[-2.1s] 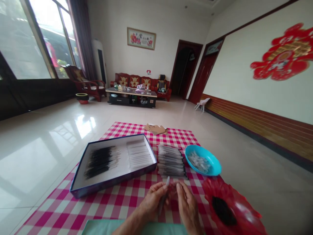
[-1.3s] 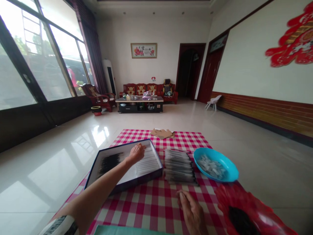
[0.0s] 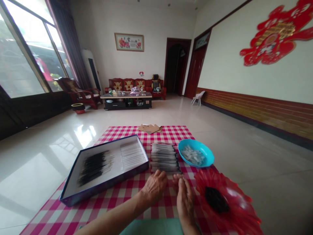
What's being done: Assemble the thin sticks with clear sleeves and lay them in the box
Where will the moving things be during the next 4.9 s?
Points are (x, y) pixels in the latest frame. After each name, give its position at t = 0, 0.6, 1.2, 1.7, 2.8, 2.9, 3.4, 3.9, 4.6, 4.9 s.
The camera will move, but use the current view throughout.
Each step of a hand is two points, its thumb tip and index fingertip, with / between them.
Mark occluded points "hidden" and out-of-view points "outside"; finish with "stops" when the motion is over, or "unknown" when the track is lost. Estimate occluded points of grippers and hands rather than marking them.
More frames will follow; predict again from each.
clear pen barrel: (165, 173) (166, 174) (165, 175) (156, 186) (152, 184) stops
small black pen cap: (179, 173) (179, 174) (180, 176) hidden (168, 181) stops
left hand: (165, 183)/(166, 186) (164, 179)/(165, 181) (159, 180)/(159, 185) (162, 183)/(163, 187) (164, 183)/(164, 187) (164, 183)/(164, 187) (162, 183)/(164, 185) stops
right hand: (181, 179)/(177, 176) (186, 179)/(183, 174) (184, 178)/(183, 173) (173, 180)/(170, 182) (169, 182)/(169, 180) (169, 182)/(168, 180) (169, 182)/(168, 180) (169, 181)/(168, 180) (169, 183)/(168, 176) (169, 182)/(167, 180)

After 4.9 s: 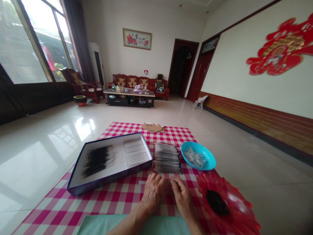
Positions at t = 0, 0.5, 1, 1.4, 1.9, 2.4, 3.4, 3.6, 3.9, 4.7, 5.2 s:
clear pen barrel: (155, 182) (155, 182) (155, 182) (154, 183) (156, 180) (155, 183) (155, 182) (156, 182) (159, 176) (161, 174) (162, 175)
small black pen cap: (171, 180) (171, 180) (170, 180) (170, 181) (173, 180) (201, 180) hidden hidden hidden hidden hidden
left hand: (165, 182)/(167, 185) (165, 182)/(167, 185) (166, 182)/(167, 185) (165, 183)/(166, 185) (164, 181)/(165, 182) (164, 181)/(166, 182) (163, 182)/(167, 183) (165, 182)/(170, 184) (167, 174)/(170, 172) (156, 169)/(157, 169) (156, 170)/(156, 170)
right hand: (173, 181)/(170, 180) (173, 181)/(171, 179) (173, 182)/(171, 180) (170, 183)/(169, 178) (175, 181)/(173, 178) (201, 181)/(199, 177) (204, 191)/(200, 181) (192, 189)/(190, 179) (175, 185)/(171, 181) (176, 184)/(174, 182) (177, 183)/(174, 180)

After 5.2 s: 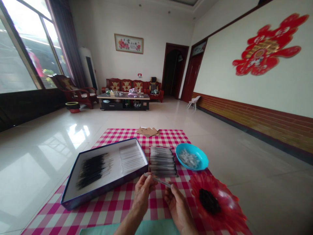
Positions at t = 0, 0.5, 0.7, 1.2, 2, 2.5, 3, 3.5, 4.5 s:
clear pen barrel: (157, 180) (152, 178) (154, 184) (153, 197) (129, 197) (126, 193) (83, 173) (106, 177) (149, 188)
thin black pen refill: hidden hidden hidden hidden (158, 189) (134, 185) (91, 169) hidden hidden
left hand: (151, 175)/(152, 175) (155, 178)/(157, 177) (157, 185)/(159, 190) (156, 197)/(160, 198) (136, 191)/(139, 193) (132, 189)/(135, 190) (96, 169)/(93, 169) (121, 173)/(118, 175) (154, 185)/(156, 199)
right hand: (172, 186)/(170, 183) (163, 192)/(159, 192) (165, 191)/(162, 186) (166, 190)/(163, 191) (174, 186)/(172, 186) (167, 189)/(166, 185) unknown

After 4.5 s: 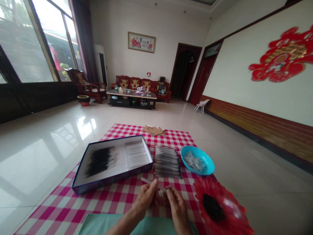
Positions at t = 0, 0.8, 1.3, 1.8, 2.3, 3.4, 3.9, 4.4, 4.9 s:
clear pen barrel: (153, 185) (158, 190) (160, 196) (158, 190) (160, 196) (161, 195) (160, 195) (162, 193) (161, 200)
left hand: (158, 183)/(159, 197) (162, 192)/(164, 192) (166, 191)/(163, 201) (165, 187)/(166, 190) (168, 191)/(163, 198) (168, 190)/(164, 199) (166, 192)/(164, 199) (165, 192)/(166, 193) (167, 194)/(166, 204)
right hand: (168, 191)/(166, 188) (174, 188)/(170, 188) (171, 188)/(167, 186) (174, 185)/(170, 184) (172, 187)/(168, 186) (172, 187)/(168, 183) (172, 187)/(169, 186) (174, 185)/(167, 182) (173, 188)/(169, 188)

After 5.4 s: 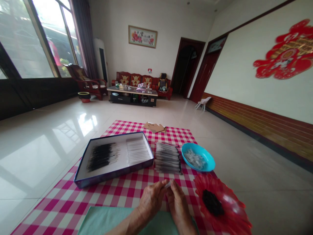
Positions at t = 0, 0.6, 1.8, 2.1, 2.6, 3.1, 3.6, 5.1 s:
clear pen barrel: (160, 190) (161, 189) (157, 186) (160, 193) (158, 190) (153, 183) (155, 180) (136, 137)
small clear pen tip: (171, 183) (171, 181) (167, 178) (170, 181) (168, 182) (177, 171) (201, 153) hidden
left hand: (167, 189)/(167, 191) (166, 188)/(168, 188) (162, 185)/(165, 182) unknown
right hand: (172, 182)/(170, 181) (173, 180)/(168, 178) (168, 178)/(165, 176) (172, 179)/(169, 178) unknown

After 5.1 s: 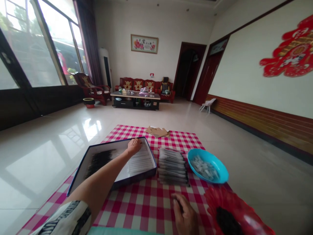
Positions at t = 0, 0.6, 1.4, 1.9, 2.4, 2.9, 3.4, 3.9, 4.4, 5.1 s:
clear pen with black cap: hidden (175, 184) (173, 194) (159, 198) (161, 197) (161, 197) stops
left hand: (143, 144)/(142, 143) (170, 193)/(172, 195) (164, 194)/(165, 197) (166, 198)/(167, 202) (167, 200)/(169, 202) (168, 197)/(169, 201) (168, 199)/(168, 202) stops
right hand: (175, 201)/(173, 196) (182, 199)/(180, 192) (191, 197)/(189, 190) (179, 198)/(176, 195) (178, 196)/(176, 193) (176, 199)/(174, 194) (176, 200)/(174, 194) (176, 201)/(175, 194) (176, 201)/(175, 194) (176, 201)/(176, 191)

